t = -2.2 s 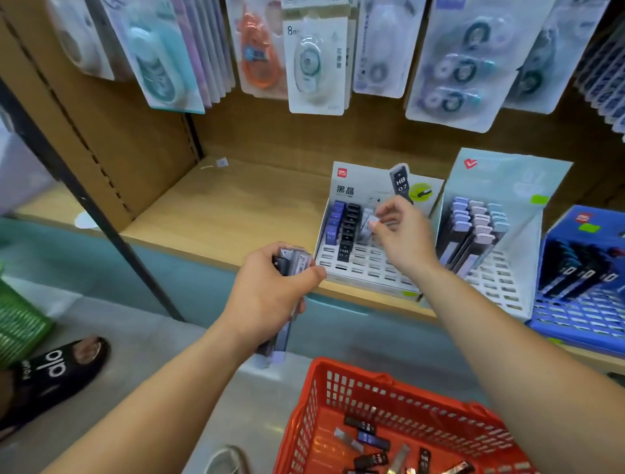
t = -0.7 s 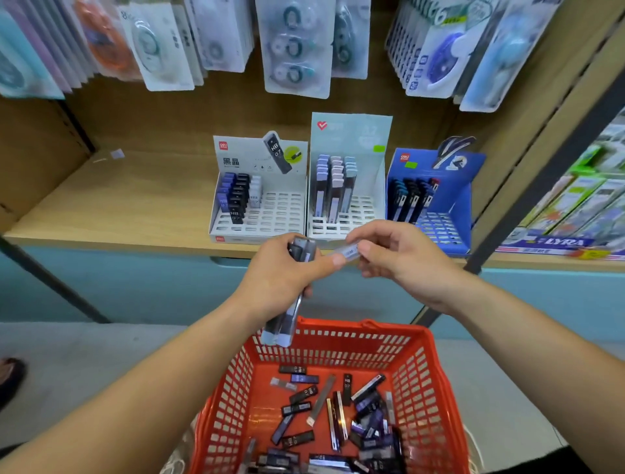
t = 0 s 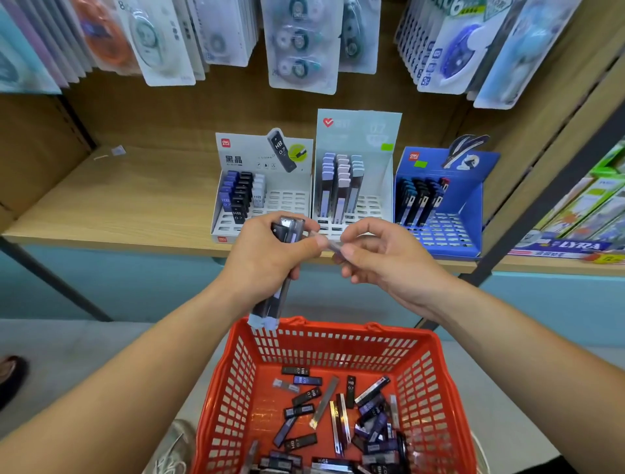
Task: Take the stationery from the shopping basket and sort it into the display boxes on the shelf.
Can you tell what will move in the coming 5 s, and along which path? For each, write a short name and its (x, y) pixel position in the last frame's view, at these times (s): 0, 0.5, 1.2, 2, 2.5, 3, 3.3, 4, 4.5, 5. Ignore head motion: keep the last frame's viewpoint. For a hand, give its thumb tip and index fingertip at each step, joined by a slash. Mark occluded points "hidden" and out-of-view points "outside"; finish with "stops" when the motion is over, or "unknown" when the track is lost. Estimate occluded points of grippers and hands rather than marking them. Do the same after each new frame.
first bundle of pencil lead cases: (276, 276) (235, 273) (182, 266) (220, 249) (287, 271) (268, 284) (262, 279) (242, 262) (244, 260) (273, 246)
short white lead case: (333, 245) (314, 240) (258, 197) stops
long lead case with lilac cap: hidden hidden hidden (234, 263) (307, 277) (347, 233) (345, 219) (336, 202) (328, 201) (325, 199)
long lead case with light blue cap: hidden hidden hidden (208, 270) (276, 301) (258, 312) (251, 307) (234, 288) (236, 283) (276, 266)
left hand: (325, 236)/(317, 231) (277, 235)/(271, 235) (217, 232)/(210, 237) (244, 198)/(237, 215) (311, 201)/(296, 238) (317, 239)/(303, 252) (309, 239)/(297, 247) (277, 226)/(271, 231) (277, 221)/(273, 224) (287, 194)/(282, 211)
right hand: (340, 249)/(342, 243) (317, 254)/(299, 220) (263, 189)/(263, 187) (255, 226)/(256, 235) (308, 299)/(307, 272) (364, 225)/(366, 216) (371, 198)/(370, 190) (346, 192)/(343, 186) (329, 178)/(328, 174) (288, 280)/(299, 274)

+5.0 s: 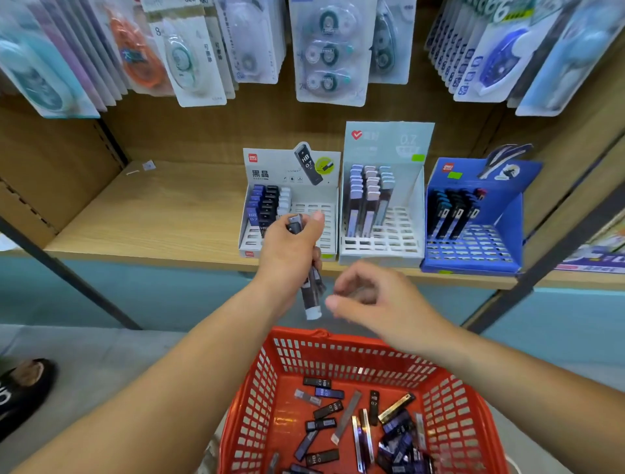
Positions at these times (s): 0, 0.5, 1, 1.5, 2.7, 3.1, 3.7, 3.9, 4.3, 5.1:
first bundle of pencil lead cases: (304, 266) (305, 235) (326, 259) (336, 253) (325, 248) (324, 244) (329, 257) (337, 259) (335, 259) hidden
long lead case with light blue cap: (309, 288) (333, 246) (375, 245) (404, 205) (385, 211) stops
short black lead case: hidden hidden hidden hidden hidden hidden (339, 274) (352, 273) (368, 258) (344, 244)
short white lead case: hidden hidden hidden hidden hidden hidden hidden hidden (350, 275) (308, 245)
short black lead case: hidden hidden hidden hidden hidden hidden hidden hidden (326, 241) (288, 239)
left hand: (319, 211)/(313, 229) (327, 210)/(320, 234) (350, 253)/(349, 257) (352, 249)/(356, 251) (343, 244)/(347, 245) (342, 239)/(347, 240) (348, 224)/(351, 226) (353, 220)/(358, 222) (353, 227)/(350, 239) (313, 228)/(316, 236)
right hand: (322, 304)/(333, 296) (353, 271)/(346, 265) (398, 237)/(402, 225) (421, 190)/(420, 174) (392, 198)/(387, 188) (391, 192)/(385, 186) (359, 270)/(354, 281) (348, 285)/(347, 292) (367, 271)/(360, 276) (362, 253)/(354, 239)

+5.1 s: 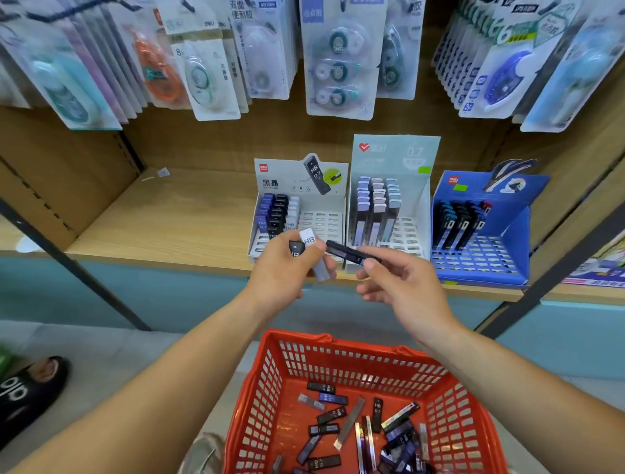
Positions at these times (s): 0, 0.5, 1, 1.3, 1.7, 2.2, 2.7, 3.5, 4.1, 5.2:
short black lead case: (350, 254) (299, 252) (270, 239) stops
short white lead case: (314, 254) (249, 245) (220, 270) (222, 265) (236, 263) (283, 253) (299, 224) (290, 230) hidden (288, 230)
short black lead case: (296, 248) (223, 255) (187, 277) (188, 272) (200, 268) (245, 256) (230, 264) (214, 278) (290, 250) (301, 196)
left hand: (320, 238)/(323, 245) (253, 244)/(255, 251) (223, 269)/(217, 269) (224, 266)/(219, 264) (240, 266)/(230, 262) (280, 252)/(274, 250) (239, 264)/(253, 261) (233, 261)/(233, 254) (279, 242)/(282, 225) (279, 244)/(273, 207)
right hand: (367, 263)/(359, 249) (313, 250)/(312, 231) (278, 232)/(271, 224) (275, 232)/(268, 224) (277, 229)/(268, 222) (289, 238)/(289, 239) (302, 214)/(297, 211) (287, 222)/(283, 217) (299, 261)/(296, 232) (307, 188)/(302, 185)

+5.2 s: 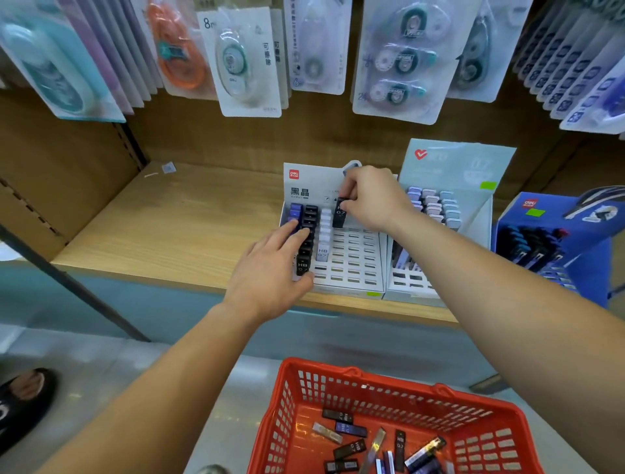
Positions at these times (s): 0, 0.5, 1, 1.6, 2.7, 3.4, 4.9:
short black lead case: (340, 212) (341, 214) (340, 218) (347, 228) hidden hidden hidden
second bundle of pencil lead cases: hidden hidden hidden hidden (352, 451) (347, 450) (364, 462)
left hand: (312, 269)/(305, 222) (305, 271)/(303, 221) (304, 272)/(303, 221) (327, 331)/(314, 291) outside/(344, 426) (351, 472)/(337, 436) outside/(356, 454)
right hand: (345, 202)/(340, 198) (350, 206)/(345, 202) (345, 214)/(338, 209) (369, 294)/(373, 276) outside/(416, 439) outside/(404, 467) outside

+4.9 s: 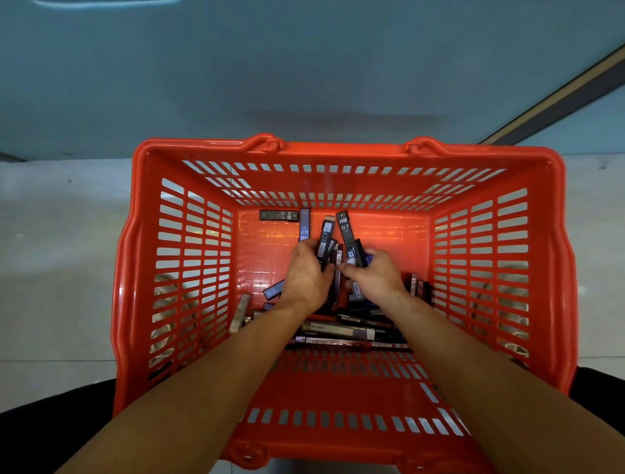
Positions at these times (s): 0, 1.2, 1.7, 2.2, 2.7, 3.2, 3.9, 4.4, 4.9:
second bundle of pencil lead cases: (323, 249) (314, 244) (315, 249) (313, 252) (316, 254) (310, 257) (318, 324) (305, 286) (315, 273)
small handful of dark lead cases: (355, 266) (353, 265) (350, 261) (345, 259) (335, 262) hidden hidden hidden hidden
short blue lead case: hidden hidden (364, 251) (360, 249) (345, 253) (360, 239) (413, 190) (387, 225) (375, 226)
long translucent lead case with pale pink cap: hidden hidden hidden hidden hidden (295, 232) (349, 219) (344, 273) (321, 269)
left hand: (330, 263)/(315, 243) (328, 245)/(327, 249) (338, 242)/(335, 251) (324, 235)/(320, 239) (332, 242)/(321, 237) (329, 249)/(317, 237) (354, 320)/(343, 302) (347, 272)/(334, 268) (350, 280)/(329, 258)
right hand: (340, 264)/(345, 263) (342, 260)/(334, 249) (332, 260)/(335, 245) (336, 255)/(331, 246) (334, 261)/(321, 243) (348, 239)/(338, 237) (381, 177)/(372, 186) (355, 225)/(354, 231) (335, 230)/(331, 229)

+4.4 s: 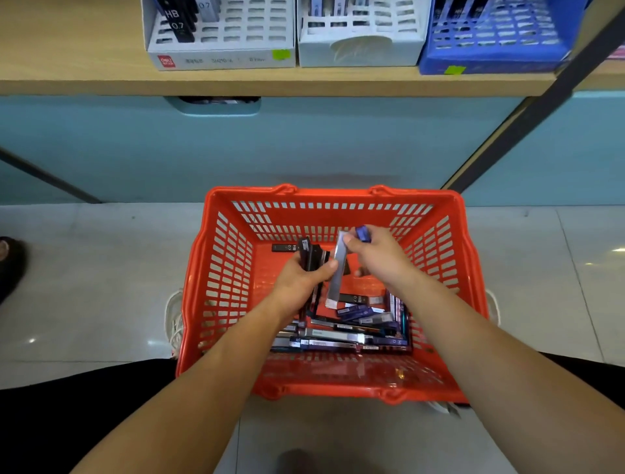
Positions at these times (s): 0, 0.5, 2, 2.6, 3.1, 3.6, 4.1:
second bundle of pencil lead cases: (311, 274) (317, 269) (227, 85) (109, 64) (38, 51) (14, 49) (124, 61)
short blue lead case: (363, 235) (356, 234) (380, 46) outside outside outside outside
long translucent lead case with pale pink cap: (337, 270) (322, 266) (249, 70) (120, 38) (44, 21) (18, 18) (131, 18)
left hand: (338, 260)/(330, 264) (340, 272)/(327, 260) (268, 106)/(244, 76) (144, 65)/(117, 48) (79, 41)/(49, 32) (59, 35)/(26, 30) (175, 53)/(150, 39)
right hand: (343, 234)/(343, 240) (331, 237)/(328, 238) (382, 39)/outside outside outside outside outside

